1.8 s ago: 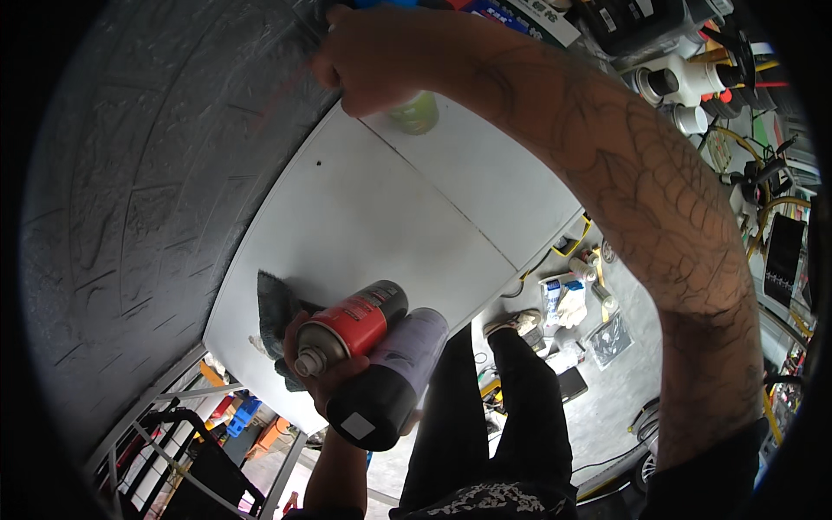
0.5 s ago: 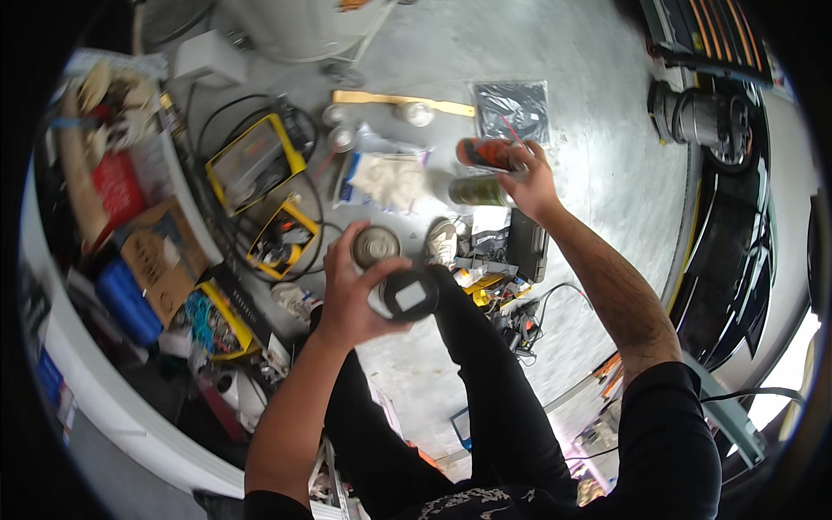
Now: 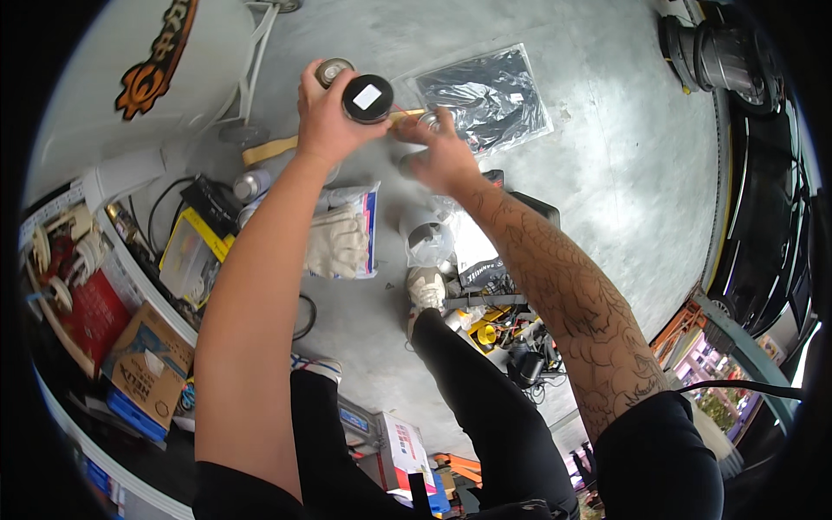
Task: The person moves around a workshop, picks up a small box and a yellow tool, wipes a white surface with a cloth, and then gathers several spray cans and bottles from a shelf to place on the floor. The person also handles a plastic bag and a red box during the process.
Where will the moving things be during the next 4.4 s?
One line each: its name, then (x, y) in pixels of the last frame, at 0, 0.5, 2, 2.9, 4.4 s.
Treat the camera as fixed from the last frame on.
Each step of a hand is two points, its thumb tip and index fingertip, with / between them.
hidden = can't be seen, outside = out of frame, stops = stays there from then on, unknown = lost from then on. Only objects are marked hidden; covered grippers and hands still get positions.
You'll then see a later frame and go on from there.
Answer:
lavender spray can with black cap: (367, 100) (350, 91) stops
pale green spray can with clear cap: (413, 165) (404, 157) (420, 186) stops
left hand: (382, 122)/(361, 76) (359, 112)/(351, 72) (261, 512)/(241, 500) unknown
right hand: (417, 162)/(408, 133) (404, 170)/(403, 139) (322, 423)/(296, 418) unknown

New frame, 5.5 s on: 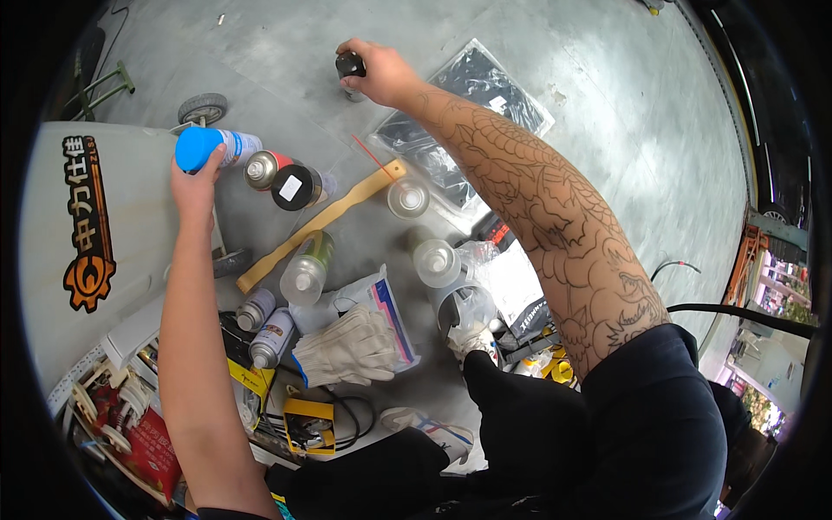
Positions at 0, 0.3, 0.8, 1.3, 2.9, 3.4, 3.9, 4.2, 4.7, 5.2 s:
orange spray can with red straw: (408, 198) (408, 198) (408, 198) (408, 198) (405, 196) (546, 476) (319, 419) (289, 440) (319, 403) (376, 390)
pale green spray can with clear cap: (433, 257) (433, 257) (433, 257) (439, 259) (384, 91) stops
green spray can with clear cap: (307, 269) (307, 269) (307, 269) (316, 283) (288, 108) stops
clear plastic bag with black contents: (462, 127) (467, 128) (525, 150) stops
left hand: (222, 148)/(200, 145) (232, 158)/(208, 152) (268, 299)/(242, 267) (327, 313)/(297, 277) unknown
right hand: (342, 86)/(341, 51) (394, 127)/(395, 77) (494, 195)/(484, 156) (442, 276)/(421, 238) (404, 229)/(411, 178) outside/(545, 463) (325, 466)/(347, 390) (315, 484)/(314, 418) (328, 457)/(346, 404) (385, 440)/(415, 374)

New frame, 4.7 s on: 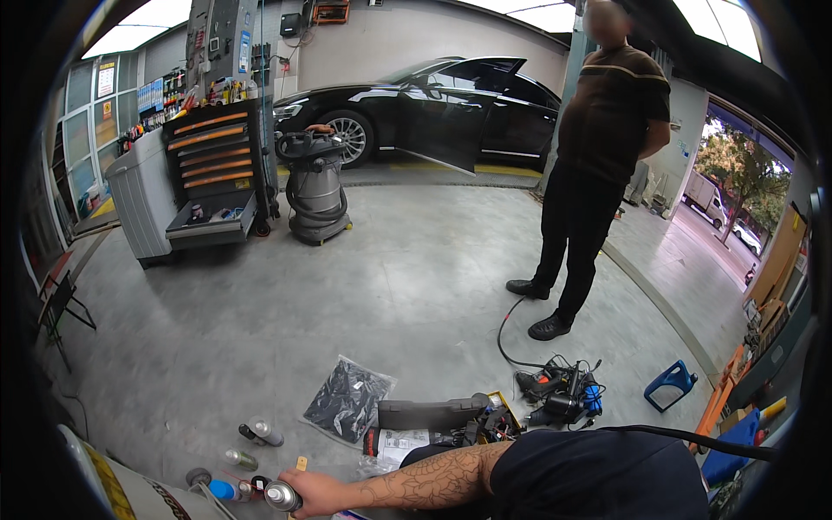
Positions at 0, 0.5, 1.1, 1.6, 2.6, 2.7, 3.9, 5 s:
orange spray can with red straw: (281, 497) (293, 488) (284, 500) (293, 488) (285, 489) (280, 482) (251, 456) (251, 456)
lavender can with silver top: hidden hidden outside (311, 518) outside outside (245, 500) (248, 491)
flat wooden stick: (300, 468) (300, 468) (300, 468) (300, 468) (300, 468) (300, 468) (300, 468) (277, 512)
left hand: outside outside outside outside outside outside (255, 501)/(235, 498) outside
right hand: (297, 517)/(287, 493) (308, 503)/(294, 477) (301, 515)/(284, 488) (306, 504)/(292, 476) (290, 503)/(280, 479) (285, 495)/(276, 470) (285, 474)/(276, 453) (290, 504)/(288, 497)

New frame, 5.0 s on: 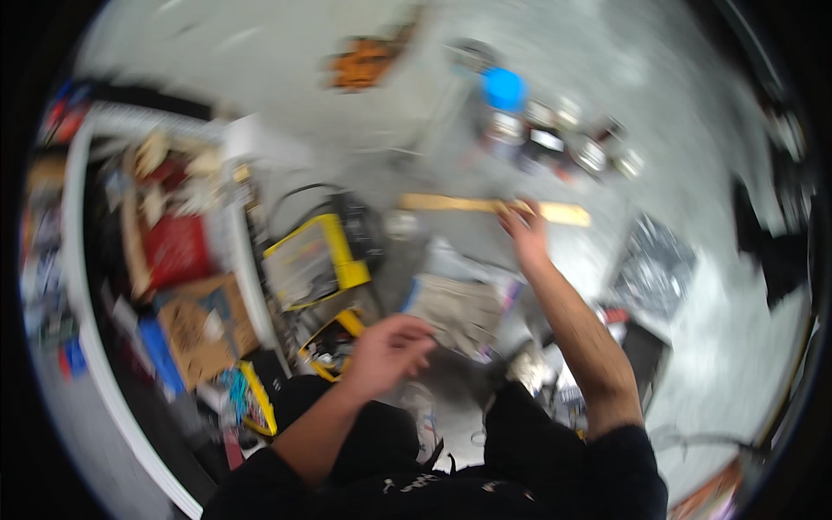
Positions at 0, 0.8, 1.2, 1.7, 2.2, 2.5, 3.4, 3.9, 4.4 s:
long dark green box: hidden (74, 325) (74, 325) (74, 325) (69, 332) (70, 340) (62, 353) stops
small yellow tube: hidden (45, 335) (45, 335) (45, 335) (45, 335) (45, 335) (56, 345) (65, 328) (68, 332)
small blue box: hidden (78, 354) (78, 354) (78, 354) (78, 354) (76, 360) (67, 367) (62, 371) (58, 376)
left hand: (431, 340)/(432, 325) outside outside (134, 476)/(139, 470) (93, 391)/(84, 380) (90, 372)/(74, 357) (99, 385)/(77, 361) stops
right hand: (505, 210)/(515, 202) outside unknown

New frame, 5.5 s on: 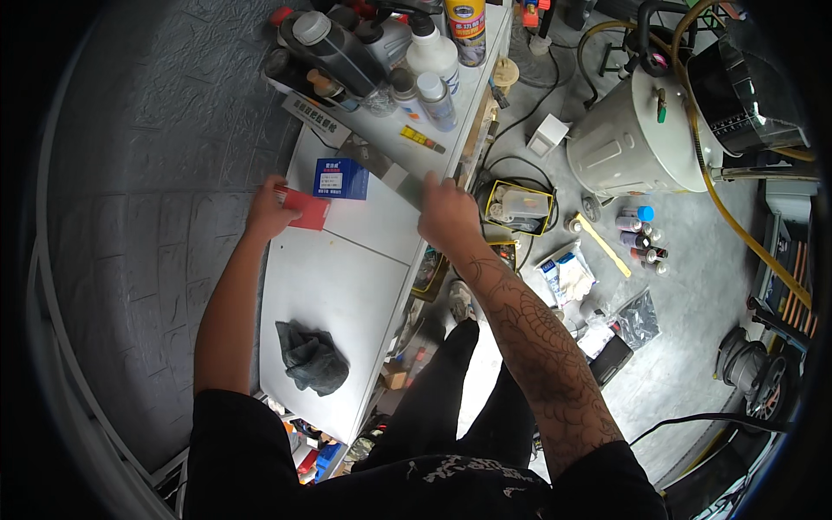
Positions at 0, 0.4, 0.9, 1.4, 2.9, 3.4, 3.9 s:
long dark green box: (364, 153) (364, 151) (364, 152) (363, 153) (385, 189) (415, 208) (579, 334)
red box with white label: (302, 208) (307, 166) (303, 166) (300, 164) (299, 225) (292, 223) (313, 261)
small blue box: (341, 179) (341, 179) (341, 179) (354, 179) (349, 226) (349, 227) (406, 244)
left hand: (296, 210)/(282, 177) (302, 167)/(268, 140) (313, 169)/(252, 152) (349, 165)/(311, 174) (343, 225)/(319, 220) (340, 225)/(316, 219) (376, 259)/(362, 244)
right hand: (433, 213)/(434, 189) (432, 216)/(433, 190) (431, 218)/(432, 188) (434, 216)/(433, 191) (429, 248)/(445, 219) (463, 285)/(484, 258) (559, 361)/(573, 364)

